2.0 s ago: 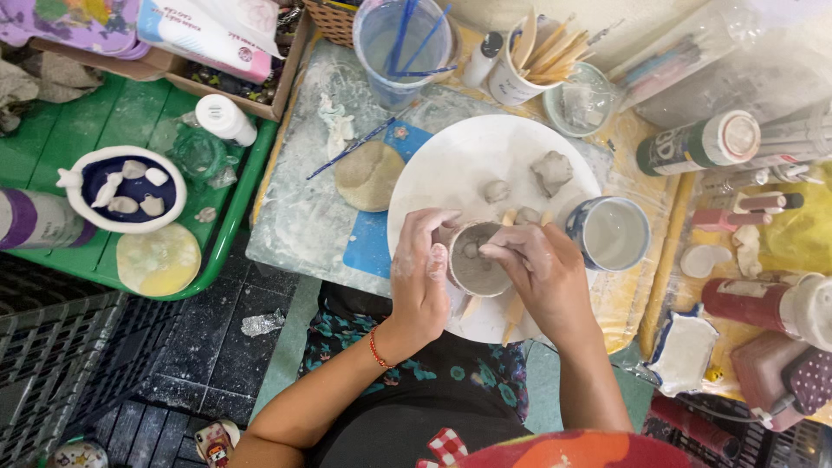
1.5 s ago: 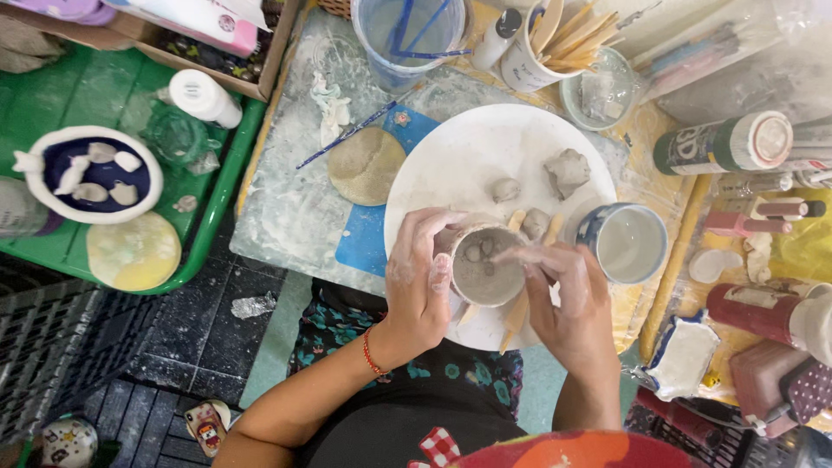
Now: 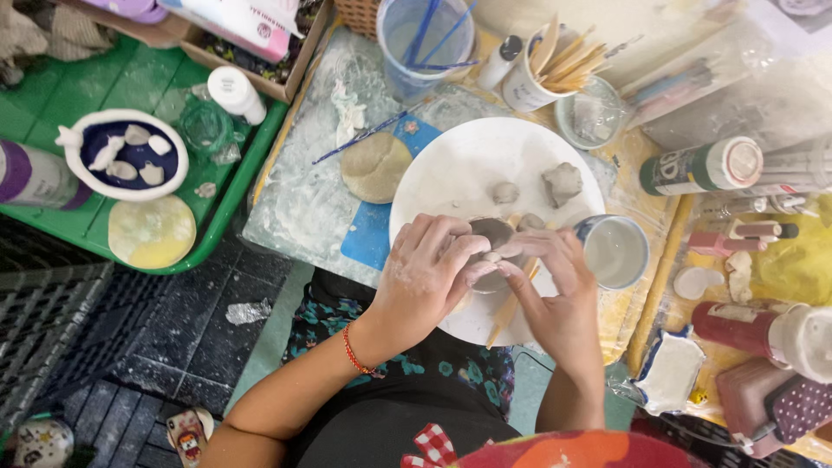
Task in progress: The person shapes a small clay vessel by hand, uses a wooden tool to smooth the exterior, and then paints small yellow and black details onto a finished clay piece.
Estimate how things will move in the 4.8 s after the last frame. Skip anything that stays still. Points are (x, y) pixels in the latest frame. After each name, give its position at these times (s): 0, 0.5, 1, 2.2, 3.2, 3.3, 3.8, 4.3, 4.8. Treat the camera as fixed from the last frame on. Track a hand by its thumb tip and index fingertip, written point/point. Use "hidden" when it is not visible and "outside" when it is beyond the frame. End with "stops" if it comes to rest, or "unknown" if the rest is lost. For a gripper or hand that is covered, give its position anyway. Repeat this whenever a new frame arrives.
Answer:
small clay cup: (489, 255) (489, 255) (489, 255) (489, 255) (489, 255) (489, 255) (501, 247) (478, 251) (473, 282)
tiny pale clay piece: (493, 256) hidden hidden hidden hidden hidden hidden (470, 253) (470, 253)
left hand: (484, 271)/(485, 243) (502, 268)/(503, 253) (509, 267)/(508, 267) (522, 236)/(517, 231) (528, 241)/(518, 228) (521, 241)/(517, 238) (506, 250)/(496, 237) (492, 239)/(492, 200) (476, 197)/(484, 181)
right hand: (499, 267)/(509, 249) (504, 264)/(506, 253) (516, 265)/(514, 273) (532, 226)/(530, 238) (548, 227)/(522, 244) (545, 229)/(528, 253) (507, 269)/(506, 249) (550, 279)/(562, 283) (552, 247)/(561, 227)

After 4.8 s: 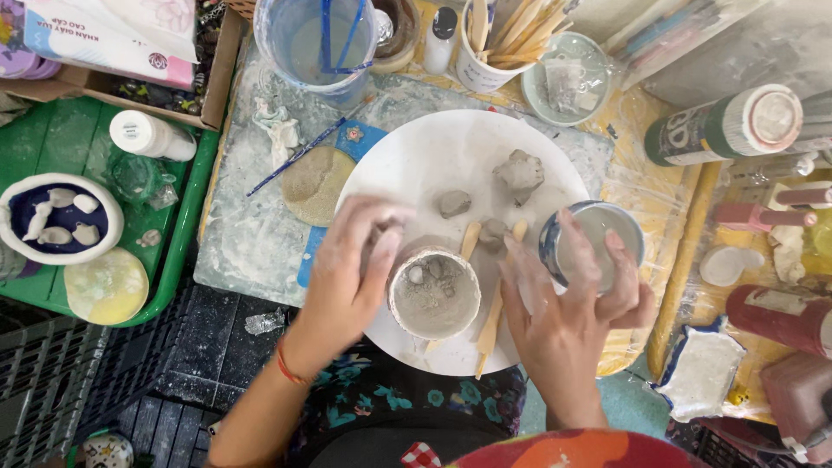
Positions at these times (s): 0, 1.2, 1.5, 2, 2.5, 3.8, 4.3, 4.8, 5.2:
small clay cup: (434, 294) (434, 294) (434, 294) (434, 294) (428, 324) (561, 403) (557, 395) stops
white round turntable: (464, 242) (464, 242) (472, 258) (482, 235) stops
left hand: (397, 232)/(409, 211) (443, 234)/(469, 201) (421, 229)/(436, 181) (492, 418)/(487, 257) (486, 370)/(471, 275) (583, 432)/(619, 380) (583, 425)/(576, 375) stops
right hand: (508, 267)/(512, 244) (518, 246)/(496, 202) (564, 254)/(569, 241) (695, 327)/(680, 314) (668, 341)/(671, 322) (587, 327)/(601, 320) (600, 391)/(617, 381) (593, 382)/(625, 382) (590, 386)/(604, 378)

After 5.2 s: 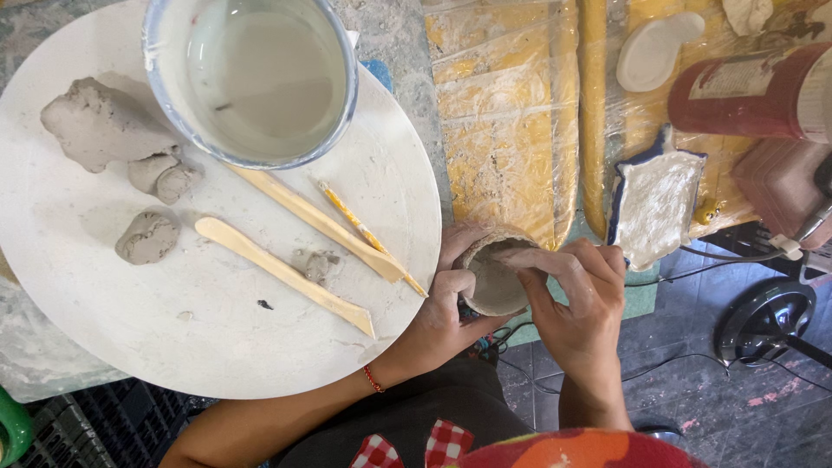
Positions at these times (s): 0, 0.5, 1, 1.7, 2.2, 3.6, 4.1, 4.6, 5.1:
small clay cup: (501, 273) (503, 275) (501, 276) (502, 275) (505, 275) (509, 292) stops
left hand: (515, 313)/(472, 279) (513, 317)/(470, 281) (515, 317)/(474, 274) (514, 317)/(471, 275) (510, 319)/(473, 281) (514, 331)/(476, 292) stops
right hand: (515, 265)/(521, 255) (502, 268)/(541, 237) (503, 266)/(526, 251) (509, 264)/(530, 250) (498, 278)/(524, 261) (495, 229)/(526, 152) (478, 223)/(539, 124) (471, 221)/(532, 120) (460, 219)/(513, 117)

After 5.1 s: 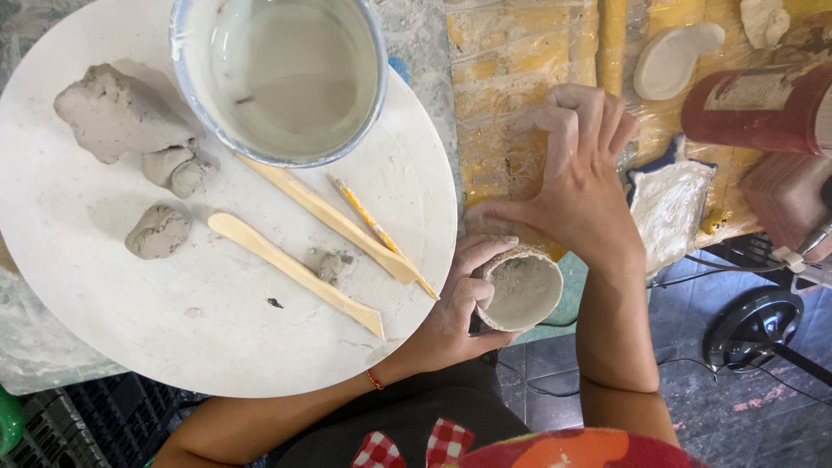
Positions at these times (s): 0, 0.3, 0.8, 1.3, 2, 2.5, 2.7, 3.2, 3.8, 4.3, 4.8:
left hand: (523, 334)/(489, 290) (522, 334)/(488, 290) (522, 332)/(488, 291) (521, 328)/(490, 288) (530, 324)/(494, 285) (527, 321)/(493, 283) (526, 322)/(492, 285) (531, 320)/(496, 288) (529, 318)/(492, 283) (526, 315)/(490, 284) (524, 324)/(492, 289)
right hand: (472, 218)/(532, 116) (472, 200)/(539, 105) (474, 207)/(482, 188) (477, 199)/(485, 182) (521, 174)/(528, 162) (543, 165)/(563, 146) (545, 160)/(567, 135) (649, 55)/(677, 57) (557, 93)/(569, 30) (522, 152)/(504, 79) outside

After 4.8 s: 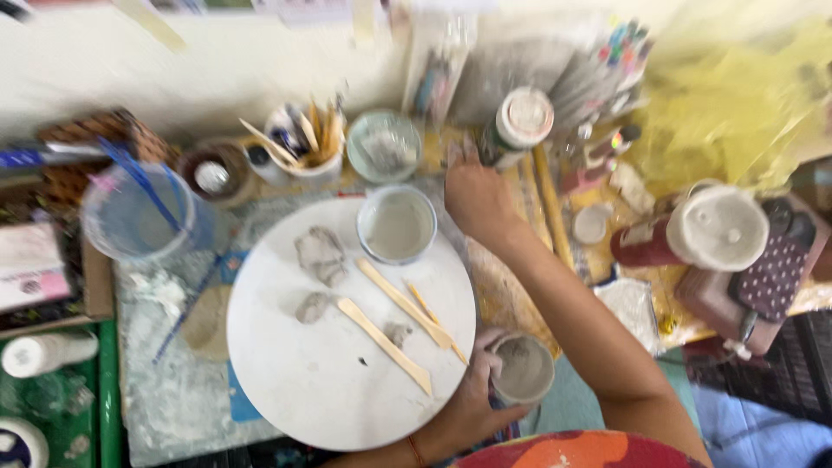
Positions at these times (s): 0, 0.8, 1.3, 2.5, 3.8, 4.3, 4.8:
small clay cup: (521, 371) (521, 366) (522, 365) (518, 359) stops
tiny dark stick scrap: (443, 156) (443, 156) (443, 156) (443, 152) (479, 179) (515, 219) (551, 204)
left hand: (529, 406)/(496, 369) (538, 400)/(496, 361) (534, 401)/(497, 363) (528, 396)/(492, 358) (525, 394)/(492, 357) stops
right hand: (462, 185)/(464, 155) (457, 155)/(458, 138) (486, 163)/(468, 129) (484, 182)/(460, 145) (485, 191)/(488, 175) (519, 224)/(518, 220) (573, 208)/(566, 192)

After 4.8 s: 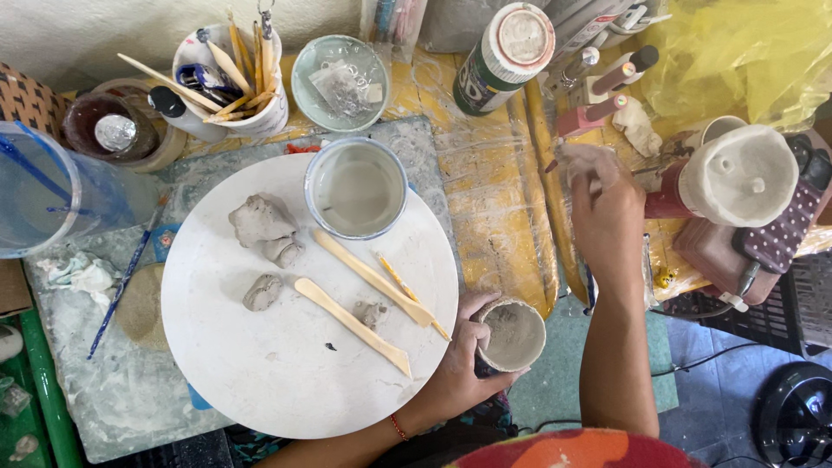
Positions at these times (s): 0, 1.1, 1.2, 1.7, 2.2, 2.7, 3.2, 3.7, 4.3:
right hand: (576, 171)/(569, 152) (488, 195)/(469, 155) (493, 177)/(467, 134) (511, 207)/(470, 161) (510, 211)/(472, 165) (507, 214)/(461, 167) (527, 224)/(479, 182) (512, 236)/(464, 198) (482, 241)/(454, 168)

